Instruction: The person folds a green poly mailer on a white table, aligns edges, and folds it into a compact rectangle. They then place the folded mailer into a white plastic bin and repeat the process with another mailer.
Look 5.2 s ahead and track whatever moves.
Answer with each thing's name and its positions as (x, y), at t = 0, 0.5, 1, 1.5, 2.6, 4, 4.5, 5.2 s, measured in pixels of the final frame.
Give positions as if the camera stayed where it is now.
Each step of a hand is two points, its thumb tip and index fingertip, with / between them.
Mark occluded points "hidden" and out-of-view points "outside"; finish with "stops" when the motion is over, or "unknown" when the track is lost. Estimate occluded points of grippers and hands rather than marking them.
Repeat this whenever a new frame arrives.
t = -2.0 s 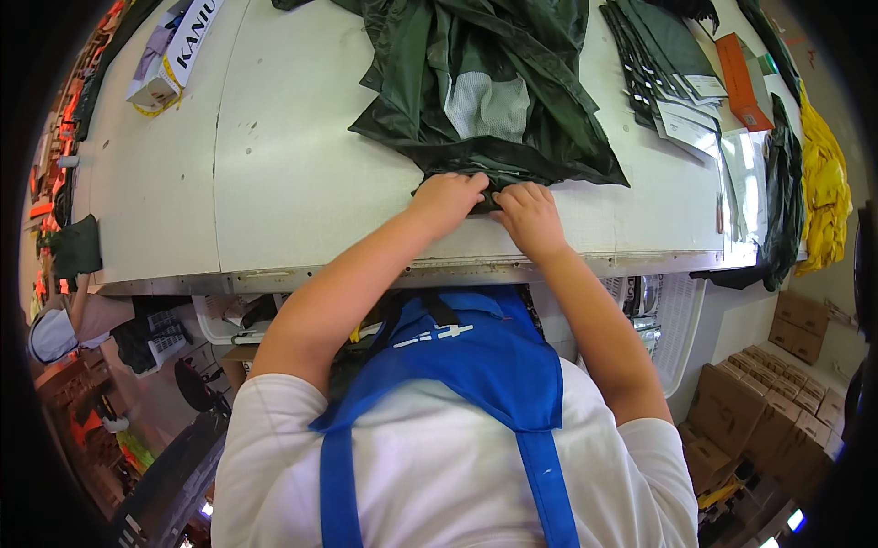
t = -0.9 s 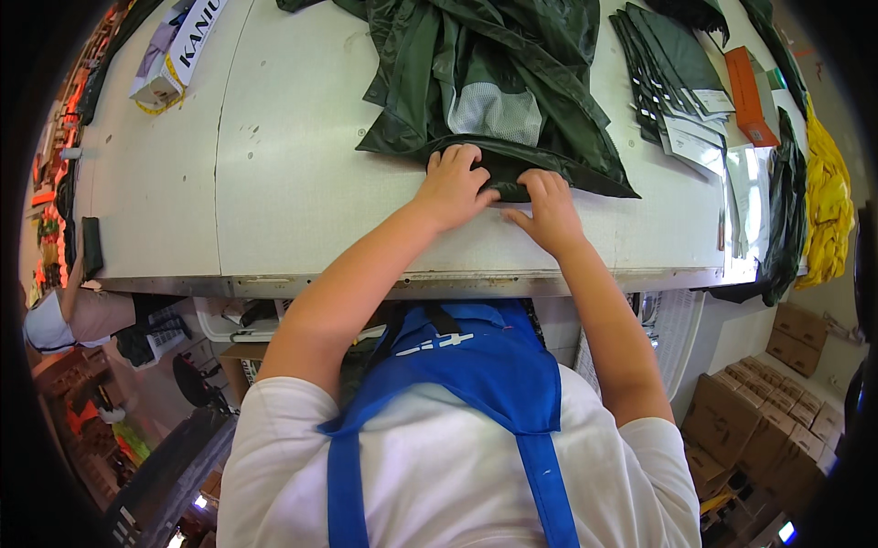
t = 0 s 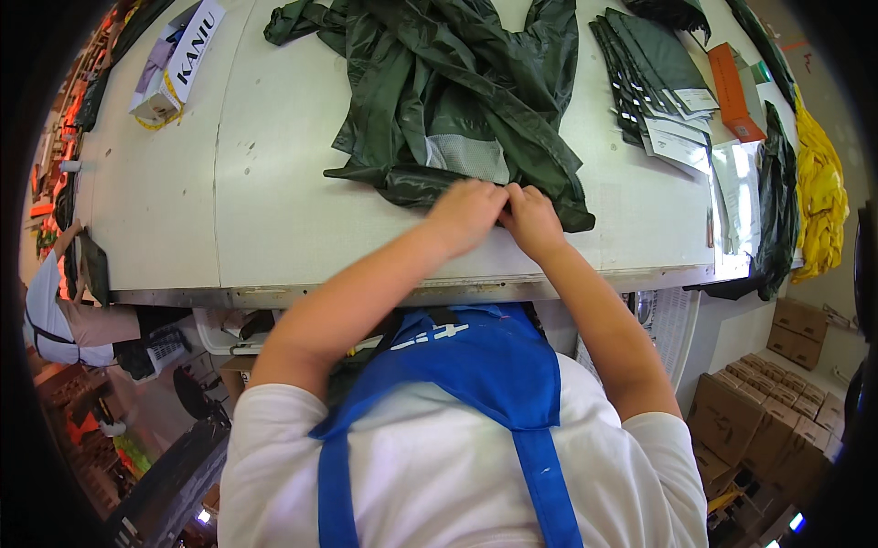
dark green rain jacket: (460, 107) (458, 117) (476, 115) (474, 122) (459, 157) (506, 150) (466, 167) (481, 178)
small thread snips: (709, 227) (709, 227) (709, 227) (709, 227) (442, 194) (554, 195) (580, 212) (622, 220)
left hand: (487, 207)/(490, 198) (521, 230)/(514, 226) (395, 184)/(396, 175) (374, 177)/(377, 162) (420, 280)/(418, 290) (457, 173)/(453, 136) (373, 220)/(347, 183) (536, 264)/(540, 217)
right hand: (501, 213)/(505, 193) (536, 230)/(537, 216) (569, 232)/(578, 228) (714, 239)/(725, 239) (473, 200)/(465, 177) (540, 202)/(531, 201) (573, 226)/(569, 236) (602, 237)/(583, 225)

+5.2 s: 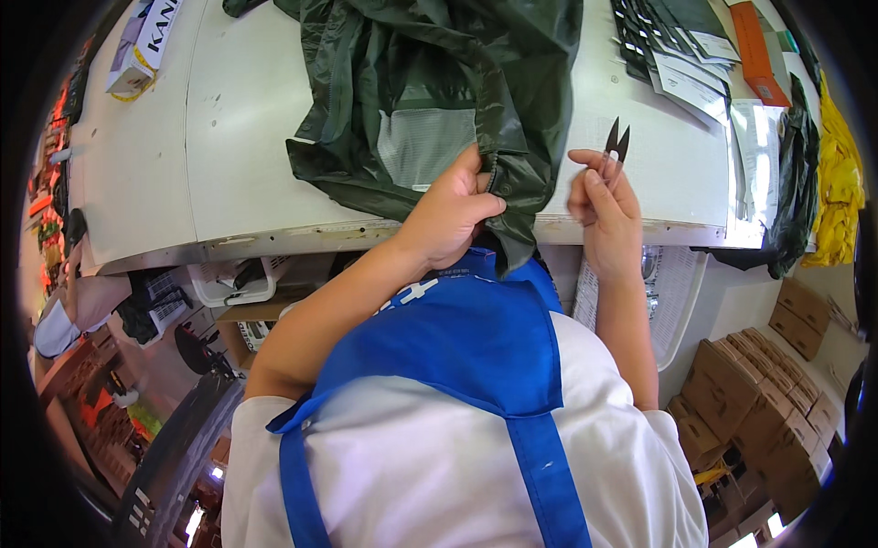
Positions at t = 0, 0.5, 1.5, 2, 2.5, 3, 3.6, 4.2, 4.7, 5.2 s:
dark green rain jacket: (439, 103) (427, 96) (467, 68) (442, 76) (440, 72) (442, 69) (425, 35) (411, 33) (392, 56) (371, 52)
small thread snips: (613, 153) (525, 138) (532, 40) (597, 44) (545, 27) (593, 65) (592, 82) (589, 107) (559, 102) (584, 48)
left hand: (506, 203)/(515, 147) (487, 234)/(512, 173) (432, 55)/(422, 57) (363, 150)/(336, 132) (405, 121)/(400, 110) (407, 137)/(397, 131) (409, 41)/(402, 20) (446, 66)/(435, 20) (408, 63)/(411, 28) (405, 47)/(440, 37)
right hand: (590, 175)/(568, 159) (511, 157)/(523, 147) (528, 44)/(524, 46) (572, 50)/(567, 41) (538, 25)/(514, 15) (562, 73)/(546, 51) (552, 28)/(528, 27) (537, 75)/(562, 40) (567, 29)/(510, 50) (544, 32)/(537, 40)

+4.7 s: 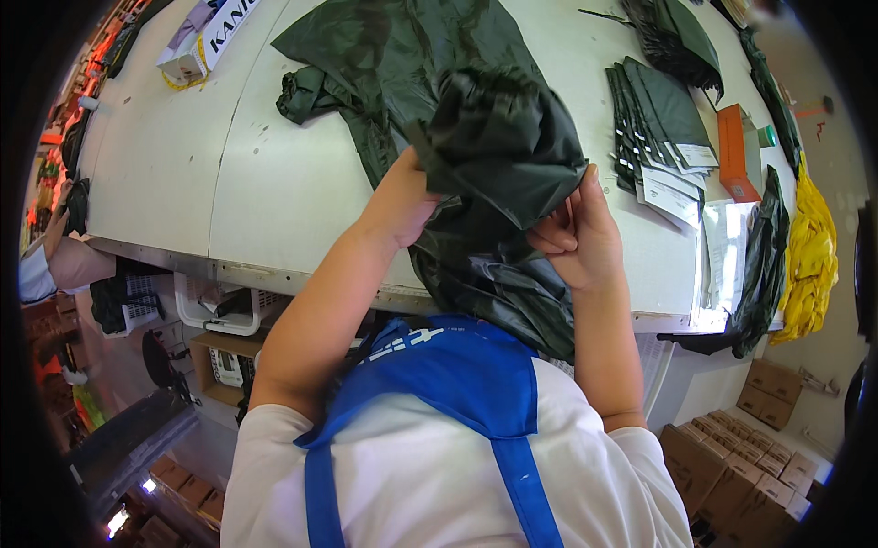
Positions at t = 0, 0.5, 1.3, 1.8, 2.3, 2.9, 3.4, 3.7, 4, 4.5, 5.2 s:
dark green rain jacket: (460, 158) (456, 156) (456, 157) (453, 164) (451, 151) (445, 129) (407, 133) (403, 146) (403, 163) (416, 175) (420, 181)
small thread snips: (567, 214) (592, 180) (578, 194) (587, 189) (692, 106) (563, 134) (426, 184) (431, 223) (476, 189) (433, 231) (481, 212)
left hand: (471, 167)/(473, 135) (486, 164)/(502, 156) (509, 281)/(528, 251) (430, 202)/(434, 189) (396, 189)/(378, 162) (330, 157)/(314, 149) (351, 263)/(347, 241) (347, 180)/(352, 152) (359, 206)/(376, 203) (365, 237)/(398, 227) (374, 244)/(402, 237)
right hand: (585, 164)/(545, 175) (574, 171)/(569, 176) (534, 212)/(543, 180) (567, 192)/(575, 181) (709, 121)/(693, 107) (461, 187)/(449, 170) (395, 203)/(395, 181) (412, 245)/(404, 225) (446, 227)/(447, 196) (431, 257)/(429, 209) (450, 253)/(457, 206)

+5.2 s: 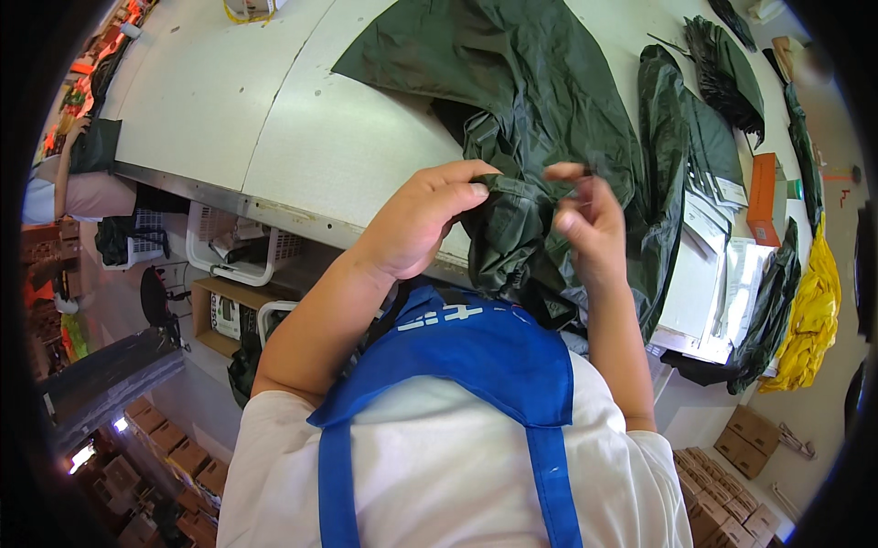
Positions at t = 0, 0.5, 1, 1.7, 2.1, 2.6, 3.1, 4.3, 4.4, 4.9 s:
dark green rain jacket: (542, 144) (532, 147) (523, 143) (514, 157) (523, 152) (574, 161) (579, 175) (579, 170) (576, 165) (563, 151)
small thread snips: (582, 189) (573, 251) (541, 283) (516, 266) hidden hidden hidden (639, 218) (642, 206) (603, 249)
left hand: (484, 192)/(508, 194) (450, 172)/(445, 124) (417, 218)/(416, 144) (253, 166)/(243, 138) (445, 88)/(427, 65) (466, 180)/(456, 159) (402, 245)/(407, 221) (498, 222)/(499, 209) (501, 227)/(501, 216) (365, 149)/(361, 137)
right hand: (548, 219)/(555, 179) (532, 238)/(555, 231) (497, 266)/(527, 272) (521, 267)/(518, 249) (597, 222)/(591, 203) (586, 211)/(590, 203) (668, 211)/(664, 205) (622, 224)/(620, 202) (625, 209)/(627, 202) (592, 250)/(595, 250)

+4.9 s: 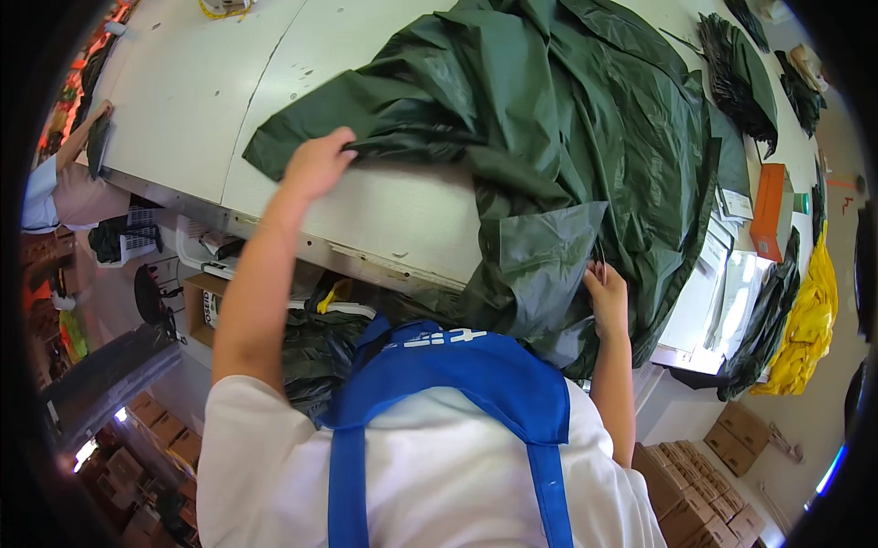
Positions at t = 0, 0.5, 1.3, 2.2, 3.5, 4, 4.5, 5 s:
dark green rain jacket: (562, 164) (554, 146) (516, 151) (469, 130) (436, 122) (410, 134) (418, 130) (428, 122)
small thread snips: (599, 267) (653, 244) (691, 177) (540, 113) (549, 85) (454, 145) (472, 137) (524, 97)
left hand: (345, 160)/(341, 147) outside (455, 252)/(473, 207) (524, 158)/(537, 141) (418, 169)/(396, 118) (413, 151)/(416, 121) (421, 132)/(417, 124) (437, 139)/(427, 129)
right hand: (588, 269)/(591, 267) (645, 239)/(645, 233) (674, 175)/(688, 176) (559, 116)/(527, 79) (538, 110)/(516, 87) (434, 171)/(433, 170) (454, 162)/(449, 156) (497, 124)/(497, 114)

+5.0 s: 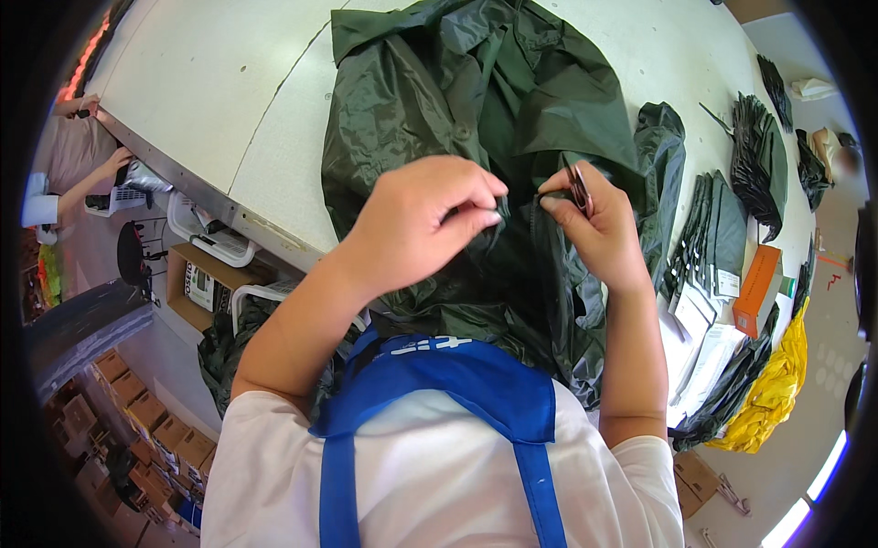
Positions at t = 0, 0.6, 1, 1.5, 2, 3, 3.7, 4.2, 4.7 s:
dark green rain jacket: (480, 192) (481, 192) (489, 196) (492, 224) (590, 248) (532, 225) (553, 251) (477, 196) (488, 200)
small thread snips: (578, 188) (547, 213) (577, 243) hidden hidden (631, 326) (470, 165) (679, 322) (603, 236)
left hand: (487, 216)/(483, 209) (501, 236)/(500, 225) (516, 278)/(517, 267) (456, 198)/(465, 185) (414, 43)/(424, 29) (325, 69)/(329, 64) (388, 104)/(385, 92) (188, 26)/(197, 24) (502, 257)/(527, 233)
right hand: (545, 208)/(547, 197) (533, 224)/(541, 210) (549, 229)/(566, 228) (633, 313)/(643, 316) (837, 266)/(837, 256) (622, 333)/(624, 327) (445, 176)/(449, 177) (671, 333)/(673, 340) (604, 245)/(607, 233)

